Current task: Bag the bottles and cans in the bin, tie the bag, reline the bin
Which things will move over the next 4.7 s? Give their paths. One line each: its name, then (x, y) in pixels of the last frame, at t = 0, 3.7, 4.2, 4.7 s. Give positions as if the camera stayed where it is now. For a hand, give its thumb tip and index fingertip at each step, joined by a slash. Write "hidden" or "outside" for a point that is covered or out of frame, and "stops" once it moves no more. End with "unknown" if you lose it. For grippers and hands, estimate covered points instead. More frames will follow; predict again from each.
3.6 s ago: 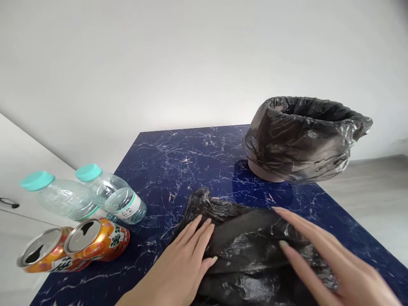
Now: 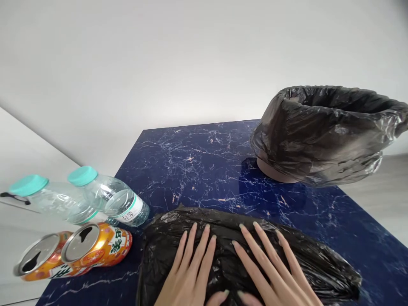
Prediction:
folded black trash bag: (242, 255) (226, 249) (226, 242) (221, 238)
left hand: (217, 280)/(219, 240) outside/(221, 259) (210, 283)/(225, 256) (208, 279)/(221, 253)

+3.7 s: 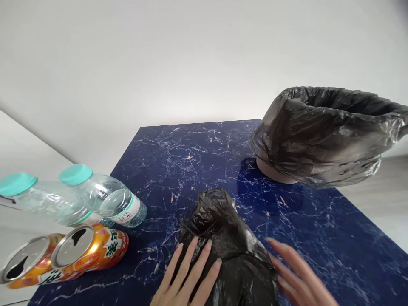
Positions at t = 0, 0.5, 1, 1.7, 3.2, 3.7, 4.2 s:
folded black trash bag: (226, 251) (226, 243) (222, 240) (228, 247) (353, 252) (349, 238) (349, 238)
left hand: outside/(222, 261) (210, 286)/(226, 258) (208, 281)/(221, 254) outside/(217, 258) (203, 292)/(207, 254) (206, 294)/(207, 254) (214, 288)/(207, 245)

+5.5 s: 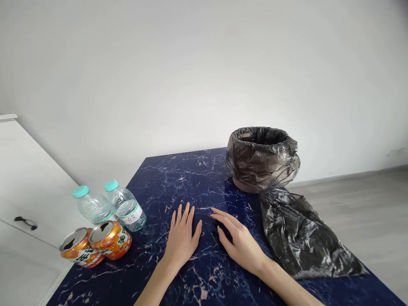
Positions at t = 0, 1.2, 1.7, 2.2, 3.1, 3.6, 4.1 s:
right hand: (222, 229)/(211, 217) (214, 230)/(205, 232) unknown

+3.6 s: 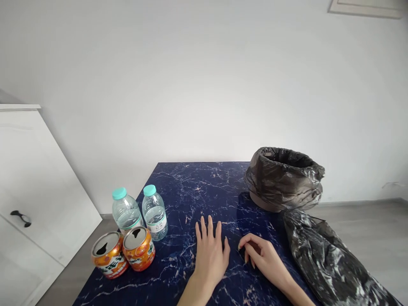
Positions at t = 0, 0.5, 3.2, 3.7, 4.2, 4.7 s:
small gray bin: (282, 181) (282, 181) hidden (234, 232) (225, 229) (224, 229)
black bin liner: (285, 176) (285, 176) hidden (233, 232) stops
right hand: (243, 242)/(239, 249) (249, 236)/(242, 238) unknown

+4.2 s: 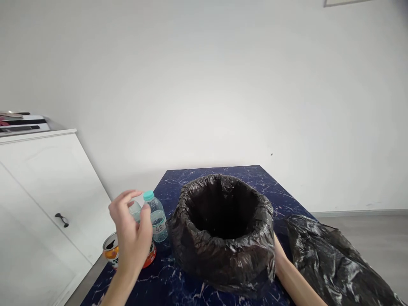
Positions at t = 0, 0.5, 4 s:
clear bottle with teal cap: (157, 218) (159, 218) (231, 219)
clear bottle with teal cap: (134, 212) (134, 212) (207, 170)
left hand: (147, 203)/(144, 194) (160, 194)/(158, 187) (206, 155)/(198, 140)

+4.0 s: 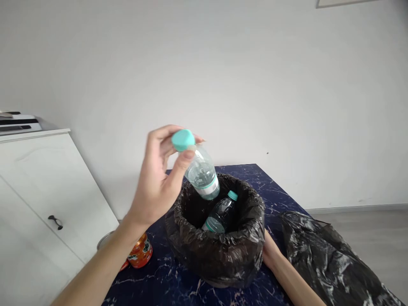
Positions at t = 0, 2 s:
clear bottle with teal cap: (199, 168) (214, 200)
left hand: (196, 152)/(187, 137) (150, 226)/(143, 217)

